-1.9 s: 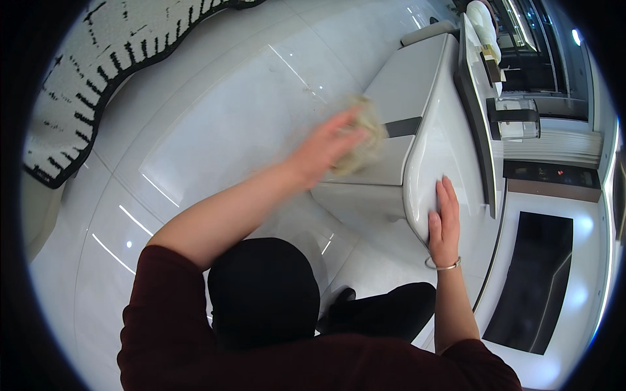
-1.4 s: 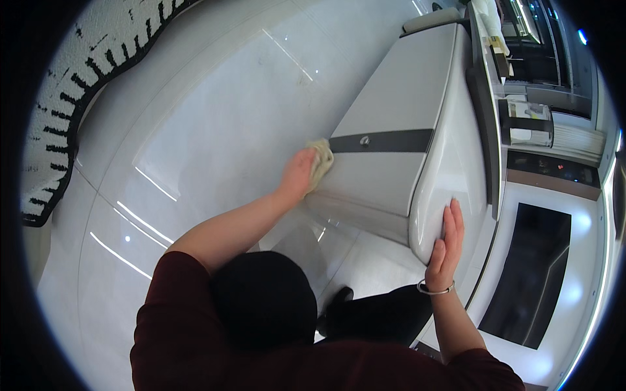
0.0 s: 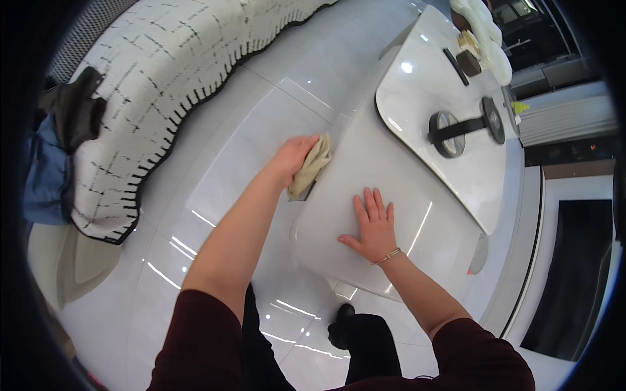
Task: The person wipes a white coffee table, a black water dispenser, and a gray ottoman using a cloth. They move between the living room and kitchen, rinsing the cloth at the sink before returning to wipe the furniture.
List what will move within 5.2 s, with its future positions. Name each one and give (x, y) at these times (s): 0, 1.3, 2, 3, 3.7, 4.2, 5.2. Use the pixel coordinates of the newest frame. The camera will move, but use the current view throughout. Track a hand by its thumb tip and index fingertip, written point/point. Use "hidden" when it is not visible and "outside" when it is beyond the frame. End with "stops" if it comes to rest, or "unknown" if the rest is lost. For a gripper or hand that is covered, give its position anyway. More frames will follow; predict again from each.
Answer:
beige cleaning cloth: (311, 166) (319, 58) (351, 135) (378, 55) (403, 64) (379, 77) (415, 12)
left hand: (314, 135)/(321, 146) (286, 4)/(286, 13) outside outside (237, 1)/outside outside outside
right hand: (345, 240)/(358, 200) (328, 50)/(333, 59) (343, 142)/(341, 141) (389, 56)/(385, 57) (405, 66)/(405, 67) (383, 78)/(382, 81) (420, 14)/(417, 12)

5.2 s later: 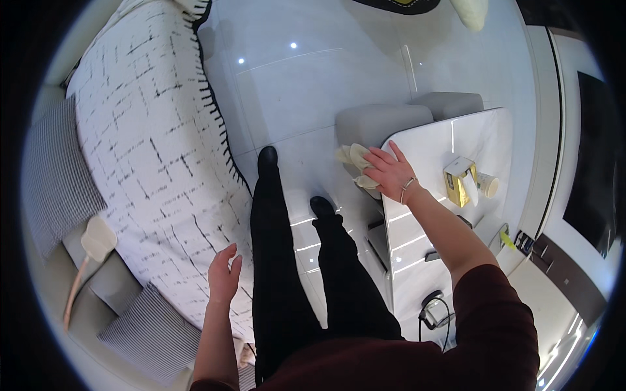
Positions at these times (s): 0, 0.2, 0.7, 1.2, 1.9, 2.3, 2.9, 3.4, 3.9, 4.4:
beige cleaning cloth: (359, 163) (373, 144) (409, 128) (385, 134) (337, 114) (326, 139) (339, 99) (374, 156) (349, 134) (346, 116)
gray cube ottoman: (377, 130) (377, 130) (377, 130) (377, 130) (377, 130) (377, 125) (389, 114) (381, 109) (376, 119) hidden
left hand: (238, 258)/(232, 246) (218, 231)/(215, 218) (231, 142)/(234, 129) (353, 29)/(355, 26) (433, 65)/(434, 69) (431, 122)/(434, 121) (431, 89)/(431, 90) (391, 103)/(403, 119) (391, 105)/(403, 122) unknown
right hand: (375, 187)/(366, 173) (388, 157)/(384, 139) (414, 146)/(418, 130) (389, 153)/(387, 142) (334, 120)/(338, 129) (331, 151)/(331, 156) (345, 103)/(344, 108) (373, 137)/(375, 153) (354, 125)/(352, 137) (346, 118)/(347, 129)

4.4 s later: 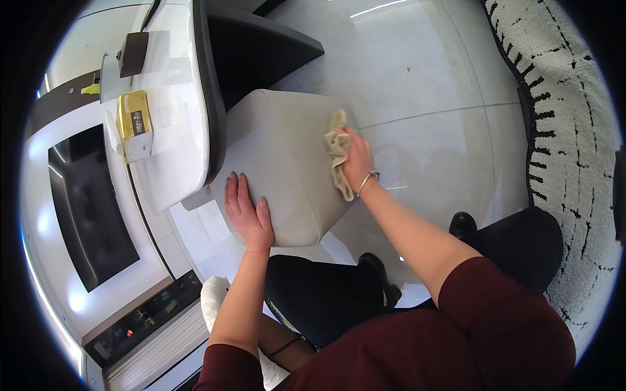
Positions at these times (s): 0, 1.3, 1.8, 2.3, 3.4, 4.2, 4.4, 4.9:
beige cleaning cloth: (339, 154) (299, 151) (345, 141) (256, 195) (333, 169) (322, 161) (350, 184) (315, 161)
gray cube ottoman: hidden (277, 172) (285, 212) (275, 212) (276, 223) (275, 228) (276, 230) (274, 235)
right hand: (340, 150)/(338, 132) (301, 150)/(298, 127) (340, 135)/(339, 132) (266, 194)/(256, 185) (337, 172)/(336, 170) (323, 160)/(321, 157) (346, 182)/(349, 182) (314, 163)/(313, 158)

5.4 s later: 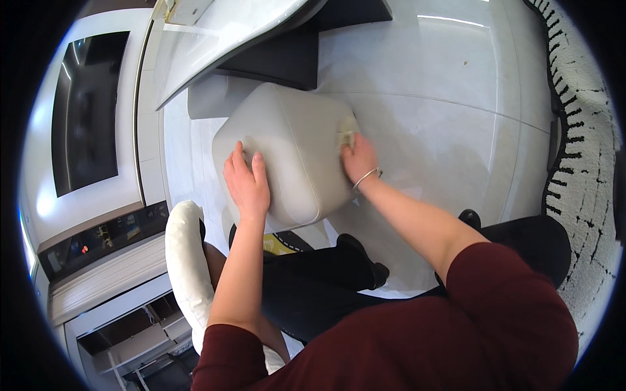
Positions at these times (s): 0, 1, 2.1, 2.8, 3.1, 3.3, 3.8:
beige cleaning cloth: (347, 137) (352, 123) (372, 144) (372, 134) (279, 88) (258, 127) (284, 209)
gray cube ottoman: (286, 154) (297, 184) (306, 176) (287, 180) (280, 189) (297, 183) (300, 180)
left hand: (258, 157)/(241, 146) (297, 202)/(280, 170) (301, 233)/(296, 205) (309, 224)/(307, 197) (237, 217)/(218, 214) (253, 219)/(258, 211) (263, 218)/(259, 210)
right hand: (344, 147)/(349, 137) (353, 125)/(358, 120) (368, 140)/(374, 138) (355, 122)/(362, 119) (268, 89)/(277, 81) (254, 130)/(252, 121) (301, 198)/(284, 206)

